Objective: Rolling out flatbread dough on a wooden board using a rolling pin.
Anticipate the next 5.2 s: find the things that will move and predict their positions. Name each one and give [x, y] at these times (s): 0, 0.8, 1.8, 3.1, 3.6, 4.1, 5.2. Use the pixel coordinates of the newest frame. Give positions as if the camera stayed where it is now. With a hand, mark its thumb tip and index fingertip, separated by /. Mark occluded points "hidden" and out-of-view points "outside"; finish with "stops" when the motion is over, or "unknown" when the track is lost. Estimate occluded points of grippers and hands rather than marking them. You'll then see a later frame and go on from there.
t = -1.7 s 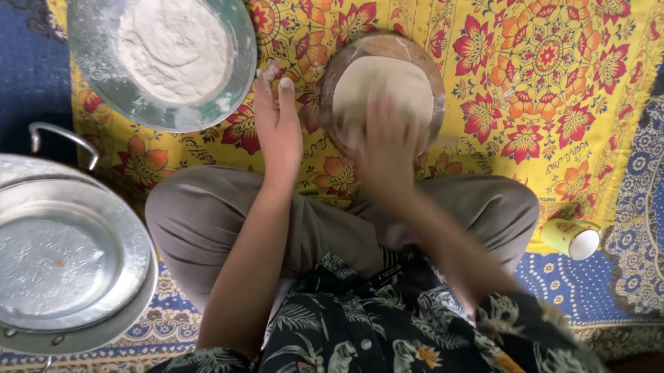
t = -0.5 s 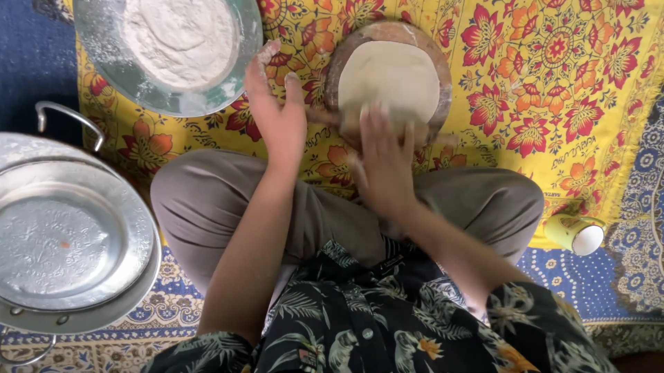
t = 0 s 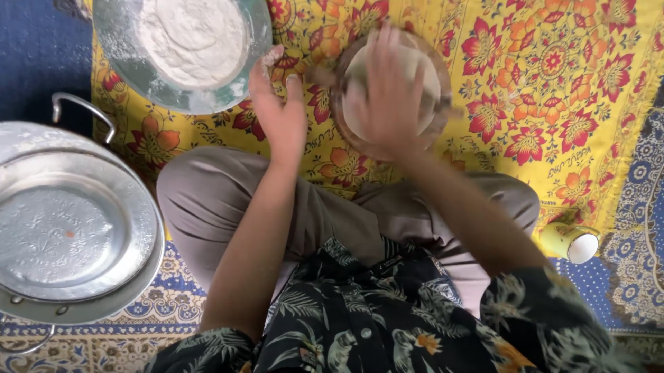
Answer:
wooden rolling pin: [386, 94] [378, 128] [385, 74] [413, 111] [410, 87] [398, 45] [418, 35]
flat round dough: [392, 88] [386, 85] [382, 105] [389, 82] [382, 83] [378, 90] [397, 86]
left hand: [291, 79]/[273, 50] [288, 74]/[273, 46] [321, 103]/[329, 85] [398, 185]/[397, 141] [399, 184]/[398, 136] [398, 182]/[398, 136] [399, 179]/[398, 127]
right hand: [354, 87]/[377, 42] [340, 154]/[344, 113] [368, 43]/[385, 10] [399, 108]/[419, 66] [389, 76]/[407, 36] outside/[402, 0] outside

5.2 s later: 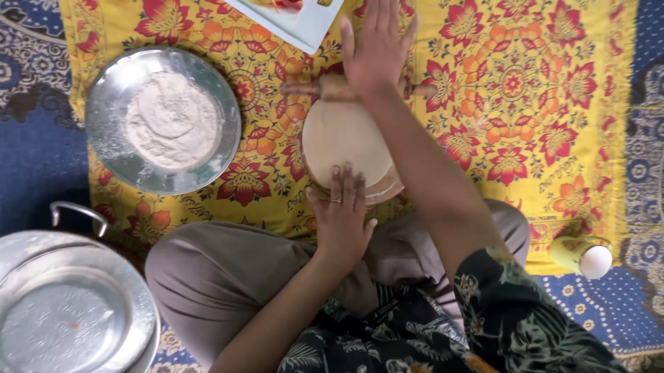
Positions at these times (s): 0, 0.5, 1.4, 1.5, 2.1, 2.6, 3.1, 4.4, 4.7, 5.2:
wooden rolling pin: [358, 89] [362, 111] [361, 124] [366, 156] [370, 173] [367, 147] [531, 107] [401, 152] [359, 150] [362, 156]
flat round dough: [348, 139] [346, 141] [345, 142] [348, 133] [350, 148] [354, 144] [375, 151] [370, 150] [345, 144] [346, 141]
left hand: [373, 222]/[359, 175] [372, 220]/[358, 172] [372, 210]/[361, 177] [362, 200]/[350, 174] [283, 150]/[255, 136] [263, 149]/[237, 143] [390, 177]/[410, 142] [404, 216]/[385, 177] [380, 218]/[367, 188] [382, 220]/[365, 182]
right hand: [344, 27]/outside [340, 83]/[362, 41] [346, 124]/[351, 91] [361, 194]/[355, 153] [359, 222]/[364, 173] [356, 169]/[351, 125] [510, 132]/[547, 115] [409, 172]/[404, 136] [345, 141]/[359, 108] [346, 149]/[362, 111]

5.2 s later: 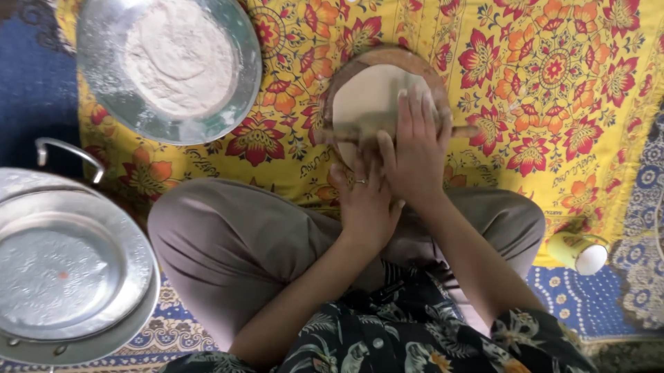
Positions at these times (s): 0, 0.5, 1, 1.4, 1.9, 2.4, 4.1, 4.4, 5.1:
wooden rolling pin: [396, 133] [400, 120] [411, 96] [417, 59] [433, 90] [446, 167] [362, 155] [362, 139] [362, 103]
flat round dough: [380, 114] [383, 111] [383, 113] [386, 118] [390, 119] [393, 117] [389, 106] [390, 129] [389, 127]
left hand: [402, 202]/[390, 160] [401, 202]/[390, 157] [401, 203]/[393, 152] [398, 202]/[393, 153] [399, 205]/[394, 156] [392, 208]/[394, 163] [394, 203]/[382, 164] [387, 201]/[377, 166] [387, 202]/[376, 164]
right hand: [381, 123]/[405, 84] [386, 119]/[414, 81] [396, 76]/[429, 34] [411, 15]/outside [415, 60]/[446, 26] [399, 113]/[405, 85] [364, 124]/[371, 77] unknown

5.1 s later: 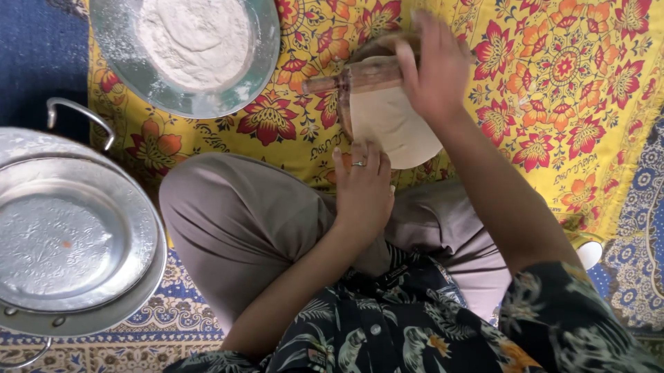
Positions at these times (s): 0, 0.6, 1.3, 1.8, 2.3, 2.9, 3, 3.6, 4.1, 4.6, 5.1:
wooden rolling pin: [386, 73] [390, 48] [464, 30] [462, 52] stops
flat round dough: [394, 114] [419, 121] [431, 115] [435, 121] [497, 59] [431, 89] [430, 89] [431, 93] [426, 93] [416, 94] [429, 100]
left hand: [388, 189]/[379, 151] [390, 189]/[387, 153] [381, 63]/[396, 30] [399, 64]/[398, 48] [432, 50]/[429, 41] [387, 138]/[388, 126] [387, 138]/[388, 131] [408, 100]/[402, 51] [410, 134]/[402, 86] [350, 70]/[335, 67] [361, 74]/[351, 73]
right hand: [402, 46]/[426, 9] [424, 83]/[435, 47] [476, 66]/[496, 37] [450, 81]/[455, 64] unknown

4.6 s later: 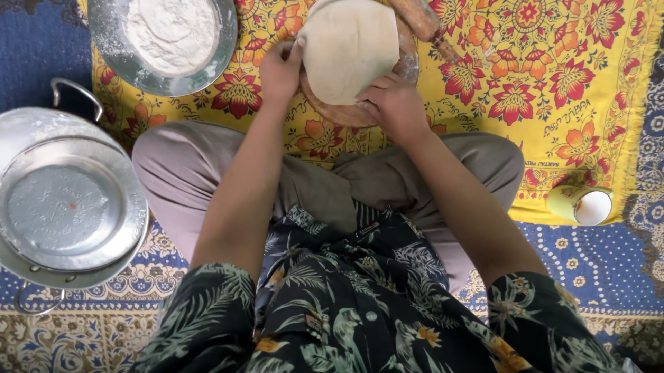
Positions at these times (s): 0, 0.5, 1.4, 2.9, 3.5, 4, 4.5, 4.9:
flat round dough: [350, 50] [354, 51] [352, 65] [341, 50] [345, 66] [360, 60] [362, 62] [373, 66]
left hand: [302, 44]/[293, 45] [306, 44]/[299, 45] [299, 69]/[297, 77] [188, 68]/[171, 57] [323, 118]/[317, 74] [320, 113]/[317, 71] [327, 106]/[324, 60] [334, 60]/[342, 21]
right hand: [361, 106]/[364, 99] [388, 102]/[381, 91] [395, 99]/[416, 91] [202, 15]/[204, 11] [356, 81]/[357, 60] [348, 104]/[366, 64] [351, 96]/[368, 55] [411, 62]/[419, 54]

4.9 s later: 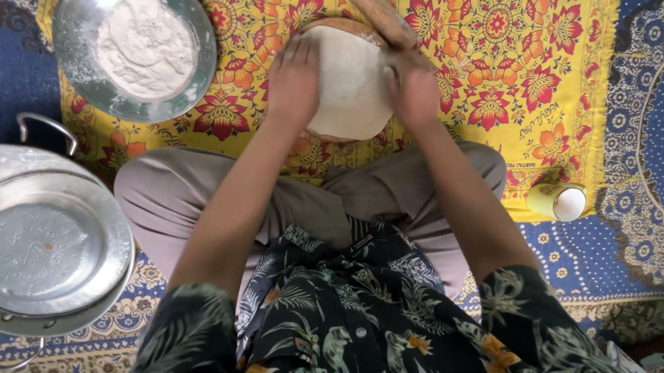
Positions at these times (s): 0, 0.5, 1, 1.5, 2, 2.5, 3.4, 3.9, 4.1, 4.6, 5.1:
flat round dough: [345, 83] [345, 88] [343, 90] [337, 75] [344, 25] [342, 91] [329, 88] [335, 88] [334, 84] [331, 83] [329, 76]
left hand: [307, 78]/[312, 41] [314, 41]/[315, 30] [322, 51]/[324, 40] [309, 31]/[302, 28] [300, 26]/[294, 26] [315, 131]/[316, 110] [347, 111]/[332, 62] [349, 114]/[339, 67] [349, 114]/[342, 66] [345, 96]/[326, 46] [344, 89]/[327, 38]
right hand: [382, 76]/[389, 69] [372, 57]/[381, 49] [364, 64]/[370, 30] [377, 54]/[383, 43] [402, 30]/[412, 23] [382, 121]/[378, 111] [341, 51]/[343, 32] [336, 54]/[339, 41] [340, 55]/[338, 40] [359, 37]/[358, 21] [358, 95]/[375, 49]

